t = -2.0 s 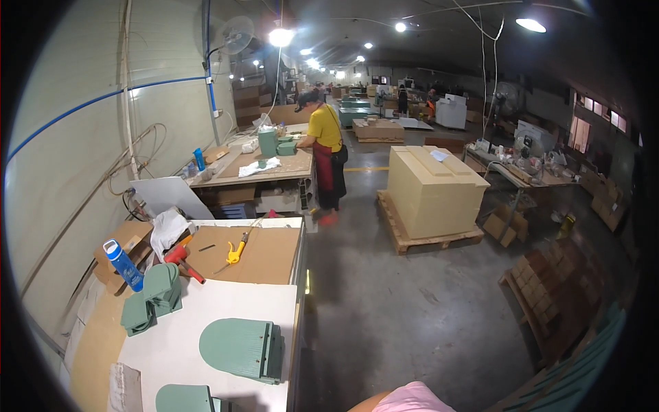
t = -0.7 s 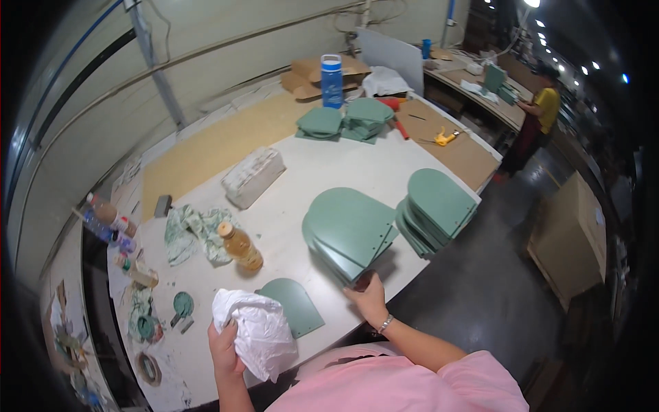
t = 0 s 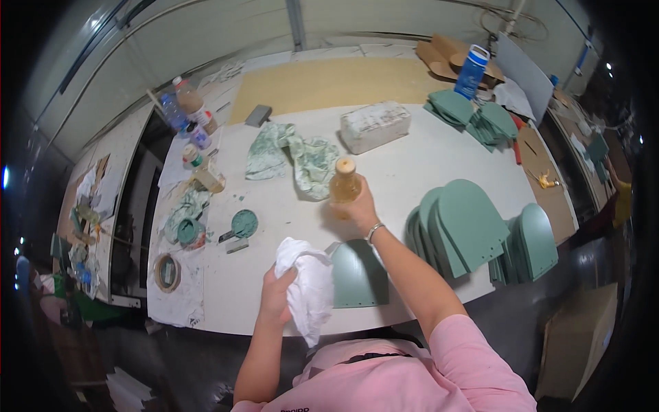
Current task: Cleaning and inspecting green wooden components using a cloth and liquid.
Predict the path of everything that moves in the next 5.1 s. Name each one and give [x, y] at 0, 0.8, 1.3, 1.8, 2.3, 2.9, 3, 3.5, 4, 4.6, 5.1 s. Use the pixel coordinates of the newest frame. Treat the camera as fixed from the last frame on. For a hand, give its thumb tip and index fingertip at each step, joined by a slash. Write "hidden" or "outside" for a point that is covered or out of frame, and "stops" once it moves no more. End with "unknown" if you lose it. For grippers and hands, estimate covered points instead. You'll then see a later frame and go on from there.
green arched wooden panel: [358, 274] [358, 274] [358, 274] [358, 274] [358, 274] [358, 274] [358, 274] [358, 274] [358, 274] [366, 269] [343, 294]
white cloth: [307, 285] [331, 289] [348, 288] [339, 291] [316, 283] [316, 282] [312, 284] [290, 290] [289, 296] [340, 299] [323, 280]
plastic bottle of amber liquid: [345, 188] [370, 270] [390, 297] [369, 269] [338, 268] [348, 245] [343, 243] [294, 195] stops
left hand: [296, 269]/[298, 252] [324, 297]/[326, 293] [333, 306]/[331, 302] [342, 304]/[346, 296] [300, 273]/[300, 254] [291, 270]/[304, 262] [286, 273]/[298, 265] [270, 289]/[277, 269] [262, 294]/[270, 275] [329, 290]/[336, 285] [381, 291]/[378, 262]
right hand: [331, 203]/[350, 174] [399, 292]/[371, 249] [419, 325]/[381, 276] [398, 295]/[372, 252] [362, 283]/[355, 256] [367, 248]/[361, 238] [364, 246]/[355, 235] [313, 190]/[309, 167] [362, 189]/[363, 172] [383, 293]/[398, 267] [375, 289]/[370, 269]

